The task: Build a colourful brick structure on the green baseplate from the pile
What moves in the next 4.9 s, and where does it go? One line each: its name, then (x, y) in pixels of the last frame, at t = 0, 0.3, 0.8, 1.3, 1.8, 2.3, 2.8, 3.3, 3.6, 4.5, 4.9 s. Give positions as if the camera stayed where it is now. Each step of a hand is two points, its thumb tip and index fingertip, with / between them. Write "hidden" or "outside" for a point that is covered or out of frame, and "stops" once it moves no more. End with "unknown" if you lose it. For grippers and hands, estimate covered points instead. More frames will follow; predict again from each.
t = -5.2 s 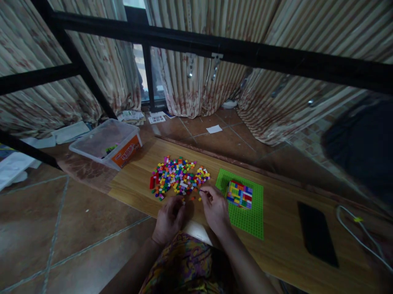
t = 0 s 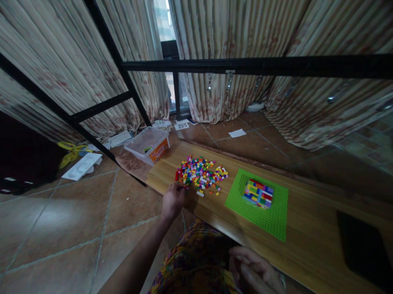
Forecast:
small orange brick: hidden (226, 228) (222, 229) (210, 190) hidden hidden hidden hidden hidden hidden hidden
small purple brick: hidden (223, 228) (226, 217) (228, 207) (230, 199) (253, 194) (253, 193) (254, 193) (252, 193) hidden hidden
left hand: (184, 190)/(184, 189) (222, 228)/(223, 231) (221, 233)/(218, 237) (204, 212)/(202, 215) (231, 202)/(230, 202) (249, 195)/(253, 196) (249, 195)/(254, 195) (251, 195)/(254, 195) (249, 195)/(252, 193) (251, 195)/(254, 198) (250, 196)/(254, 199)
right hand: (239, 256)/(228, 249) (228, 229)/(224, 224) (224, 228)/(218, 232) (210, 191)/(207, 190) (243, 221)/(236, 218) (303, 235)/(299, 233) (303, 232)/(299, 229) stops

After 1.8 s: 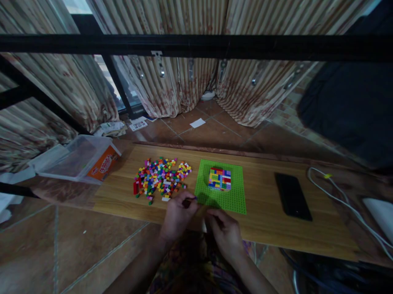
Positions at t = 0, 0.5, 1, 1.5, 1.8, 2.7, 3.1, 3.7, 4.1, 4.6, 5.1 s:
small purple brick: (195, 198) (215, 185) (216, 184) (216, 183) (215, 183) hidden hidden hidden hidden hidden hidden
left hand: (196, 202)/(196, 201) (212, 187)/(216, 186) (212, 187)/(216, 186) (214, 186)/(216, 185) (213, 186)/(214, 183) (213, 186)/(217, 188) (213, 187)/(217, 188) (212, 189)/(217, 188) (206, 192)/(211, 191) (184, 200)/(186, 196) (186, 193)/(187, 191)
right hand: (211, 216)/(204, 215) (258, 206)/(256, 205) (258, 204)/(255, 201) stops

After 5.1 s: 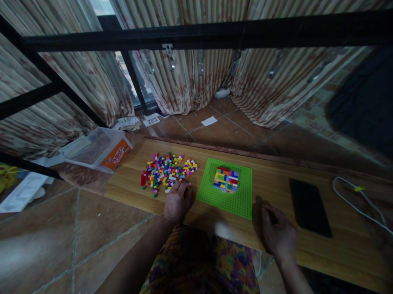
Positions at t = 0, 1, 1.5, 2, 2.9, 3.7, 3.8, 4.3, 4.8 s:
left hand: (190, 189)/(190, 188) (194, 189)/(197, 187) (196, 189)/(200, 188) (215, 182)/(219, 182) (216, 184)/(220, 183) (205, 188)/(210, 186) (198, 192)/(203, 190) (190, 200)/(195, 199) (169, 193)/(168, 189)

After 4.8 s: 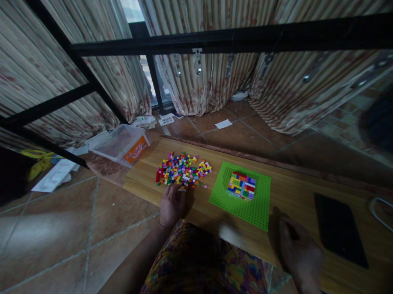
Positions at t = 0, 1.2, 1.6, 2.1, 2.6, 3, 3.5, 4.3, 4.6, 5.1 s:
long white brick: hidden hidden hidden hidden (199, 198) (201, 214) (208, 218) (186, 191) (180, 184) (180, 184)
small yellow brick: hidden hidden hidden hidden (198, 197) (206, 214) (212, 220) (234, 189) (219, 199) (197, 196)
left hand: (184, 192)/(183, 187) (186, 190)/(182, 182) (187, 195)/(186, 186) (187, 194)/(188, 188) (194, 203)/(199, 194) (202, 220)/(207, 206) (210, 224)/(210, 227) (179, 185)/(178, 184) (194, 196)/(195, 190) (186, 195)/(187, 191)
right hand: (283, 224)/(282, 221) (282, 222)/(281, 220) (282, 223)/(280, 220) (282, 222)/(282, 220) (255, 224)/(252, 215) (207, 216)/(202, 216) (211, 221)/(210, 223) (237, 191)/(232, 190) (223, 200)/(218, 201) (200, 197)/(196, 199)

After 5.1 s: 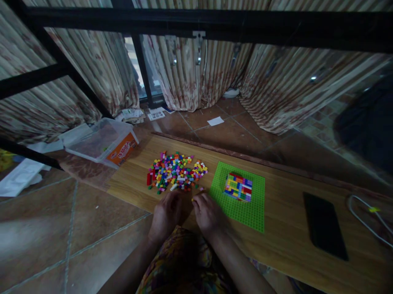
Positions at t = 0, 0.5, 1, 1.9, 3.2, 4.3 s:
tiny pink brick: hidden hidden hidden (212, 203) (225, 187) (225, 186)
left hand: (180, 200)/(182, 196) (148, 185)/(147, 181) (136, 164)/(136, 161) stops
right hand: (196, 201)/(192, 203) (204, 186)/(199, 186) (197, 181)/(192, 181) (217, 206)/(210, 203) (228, 188)/(224, 188) (228, 189)/(222, 188)

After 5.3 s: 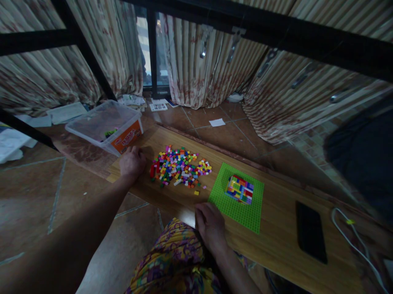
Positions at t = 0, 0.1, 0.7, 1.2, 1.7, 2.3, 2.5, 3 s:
tiny yellowish brick: hidden hidden hidden (202, 189) (233, 197) (230, 190) stops
right hand: (199, 211)/(194, 209) (198, 209)/(194, 207) (193, 188)/(188, 187) (205, 194)/(198, 191) (237, 202)/(232, 198) (235, 193)/(231, 191) stops

